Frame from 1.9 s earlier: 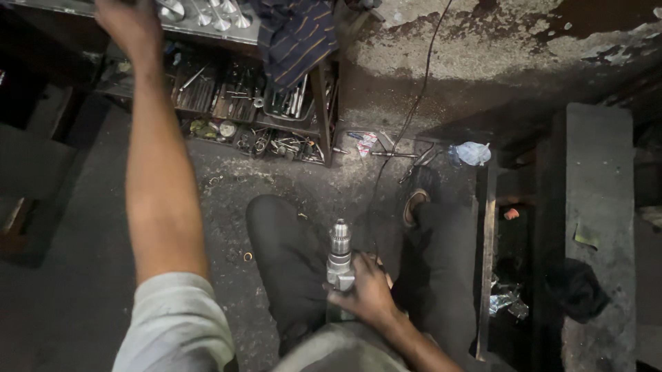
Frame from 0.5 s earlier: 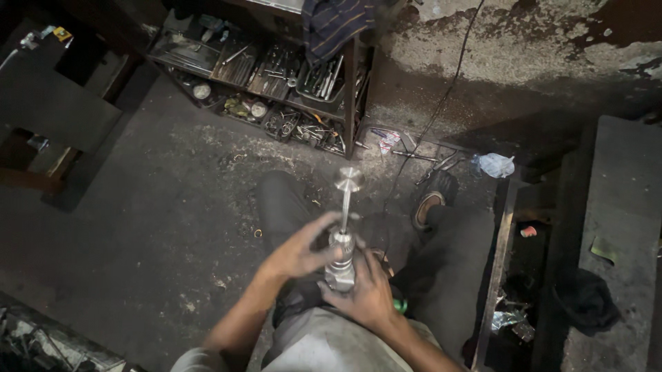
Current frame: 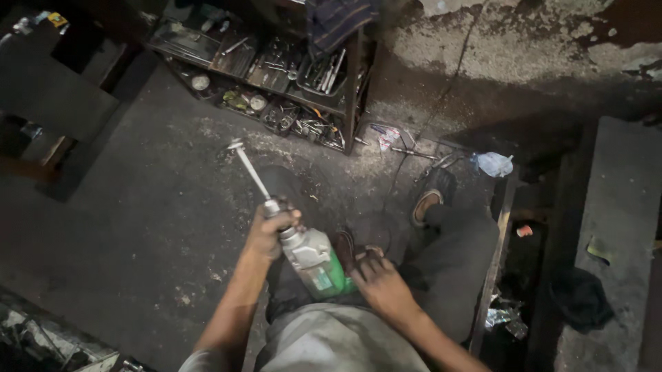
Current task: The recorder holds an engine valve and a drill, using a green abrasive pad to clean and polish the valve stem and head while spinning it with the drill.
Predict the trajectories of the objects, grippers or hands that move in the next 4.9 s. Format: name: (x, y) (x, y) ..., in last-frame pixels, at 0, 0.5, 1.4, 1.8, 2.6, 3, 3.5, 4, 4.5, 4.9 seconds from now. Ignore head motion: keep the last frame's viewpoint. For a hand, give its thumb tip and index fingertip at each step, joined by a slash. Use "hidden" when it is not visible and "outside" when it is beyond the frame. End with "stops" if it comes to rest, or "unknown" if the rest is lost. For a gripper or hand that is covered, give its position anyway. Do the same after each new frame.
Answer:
green electric drill: (310, 258) (312, 262) (367, 252) (356, 248) (356, 257) (353, 262) (337, 272) (340, 278) (343, 279) (345, 283)
steel engine valve: (250, 168) (249, 178) (348, 118) (337, 135) (368, 149) (379, 168) (363, 188) (373, 198) (371, 210) (372, 220)
green abrasive pad: (600, 251) (600, 251) (600, 251) (600, 251) (538, 189) (491, 142) (367, 169) (367, 178) (368, 196) (384, 205)
left hand: (294, 218)/(290, 208) (298, 231)/(290, 221) (372, 214)/(375, 211) (356, 191)/(361, 199) (355, 232)/(365, 225) (353, 252)/(362, 240) (339, 267)/(350, 254) (348, 272)/(362, 259) (352, 274)/(364, 260) (354, 277)/(363, 263)
right hand: (366, 286)/(356, 264) (363, 288)/(358, 276) (365, 301)/(377, 258) (363, 312)/(381, 278) (598, 237)/(606, 239) (481, 160)/(486, 138) (368, 178)/(362, 155) (367, 178)/(355, 162) (351, 194)/(354, 191) (361, 204)/(358, 203)

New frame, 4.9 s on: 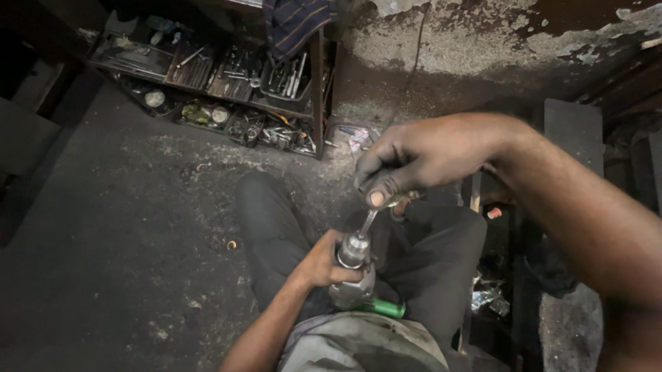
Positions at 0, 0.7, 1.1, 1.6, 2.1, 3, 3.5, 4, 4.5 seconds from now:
green electric drill: (353, 283) (352, 281) (352, 280) (341, 268) (375, 263) stops
steel engine valve: (370, 217) (365, 211) (366, 210) (352, 171) (368, 161) (389, 165) (385, 166) (382, 162) (383, 159)
green abrasive pad: (396, 197) (380, 190) (386, 190) (370, 152) (363, 154) (385, 159) (388, 147) (383, 163) (382, 168)
left hand: (361, 275)/(367, 260) (359, 274)/(366, 261) (359, 274)/(367, 258) (354, 250)/(356, 233) (378, 234)/(382, 233) (374, 232)/(394, 233) (357, 210)/(385, 225) (358, 214)/(391, 230) (359, 215)/(391, 228)
right hand: (374, 200)/(366, 200) (349, 194)/(355, 185) (357, 192)/(365, 192) (380, 139)/(359, 138) (370, 140)/(357, 145) (392, 147)/(379, 150) (394, 142)/(382, 142) (387, 157)/(376, 161) (389, 161)/(378, 166)

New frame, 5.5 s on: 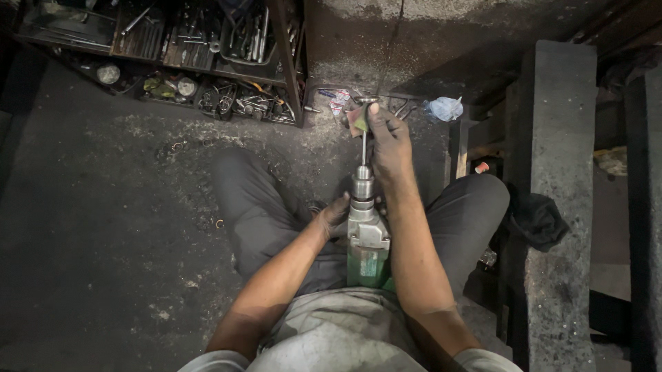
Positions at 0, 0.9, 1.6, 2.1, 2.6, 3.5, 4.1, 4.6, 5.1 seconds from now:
green abrasive pad: (359, 121) (360, 118) (364, 92) (363, 94) (363, 95) (364, 95) stops
right hand: (375, 107)/(355, 115) (376, 106)/(361, 111) (371, 101)/(363, 90) (372, 104)/(365, 89) stops

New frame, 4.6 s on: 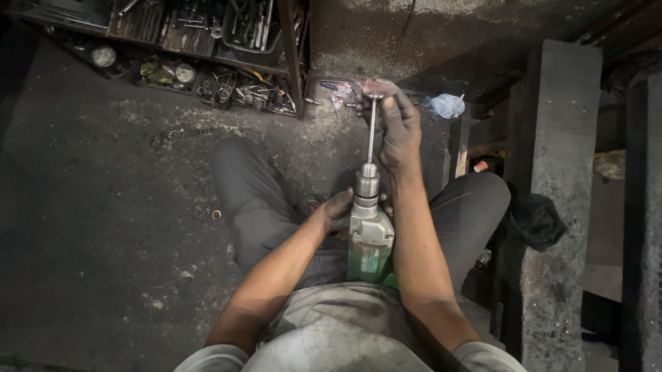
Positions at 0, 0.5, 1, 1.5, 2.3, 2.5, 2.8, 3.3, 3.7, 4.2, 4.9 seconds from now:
green electric drill: (370, 234) (369, 235) (370, 234) (371, 234) (369, 234) (370, 234) (370, 234) (369, 235) (368, 235) (369, 235) (367, 250)
steel engine valve: (372, 126) (371, 126) (372, 127) (371, 128) (369, 127) (370, 127) (369, 127) (365, 127) (365, 128) (367, 128) (360, 151)
green abrasive pad: (375, 88) (378, 88) (377, 88) (376, 89) (383, 108) (388, 88) (379, 87) (370, 93) (368, 90) (369, 92) (363, 112)
left hand: (349, 189)/(384, 197) (348, 190)/(384, 198) (349, 190)/(384, 198) (349, 192)/(384, 199) (346, 193)/(381, 199) (348, 192)/(383, 198) (346, 191)/(382, 198) (345, 193)/(381, 199) (344, 194)/(381, 200) (346, 194)/(381, 200) (338, 211)/(378, 206)
right hand: (387, 98)/(377, 83) (381, 101)/(377, 85) (390, 100)/(377, 84) (389, 100)/(379, 86) (395, 91)/(388, 85) (402, 94)/(392, 80) (387, 96)/(381, 79) (376, 102)/(367, 88) (379, 101)/(369, 88) (376, 102)/(367, 93) (372, 121)/(351, 108)

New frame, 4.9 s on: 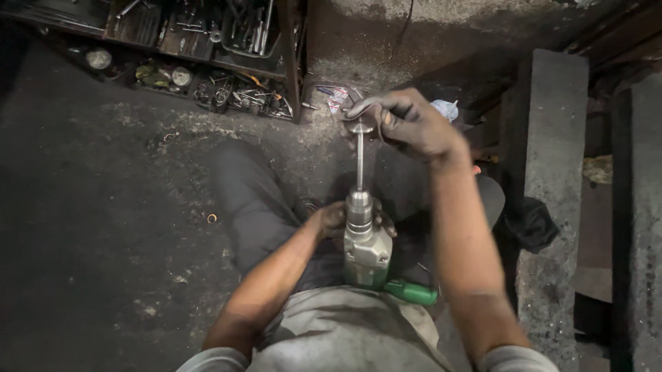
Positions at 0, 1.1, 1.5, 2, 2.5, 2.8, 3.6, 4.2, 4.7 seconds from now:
green electric drill: (367, 252) (370, 262) (369, 264) (370, 267) (371, 268) (373, 268) (366, 254) (371, 241) (368, 248)
steel engine valve: (360, 154) (367, 170) (369, 178) (370, 185) (374, 185) (377, 184) (353, 162) (361, 139) (352, 147)
green abrasive pad: (366, 116) (355, 139) (350, 147) (359, 151) (358, 150) (356, 148) (401, 84) (566, 153) (566, 153)
left hand: (338, 213)/(377, 209) (343, 226)/(373, 223) (340, 227)/(376, 229) (341, 228)/(380, 227) (342, 228)/(383, 226) (345, 229)/(384, 233) (339, 218)/(371, 222) (341, 200)/(379, 209) (335, 212)/(366, 216)
right hand: (375, 125)/(354, 112) (366, 140)/(351, 139) (360, 161)/(337, 150) (378, 171)/(342, 157) (362, 170)/(350, 170) (358, 169)/(369, 174) (395, 97)/(407, 86) (481, 170)/(488, 167) (401, 264)/(397, 242)

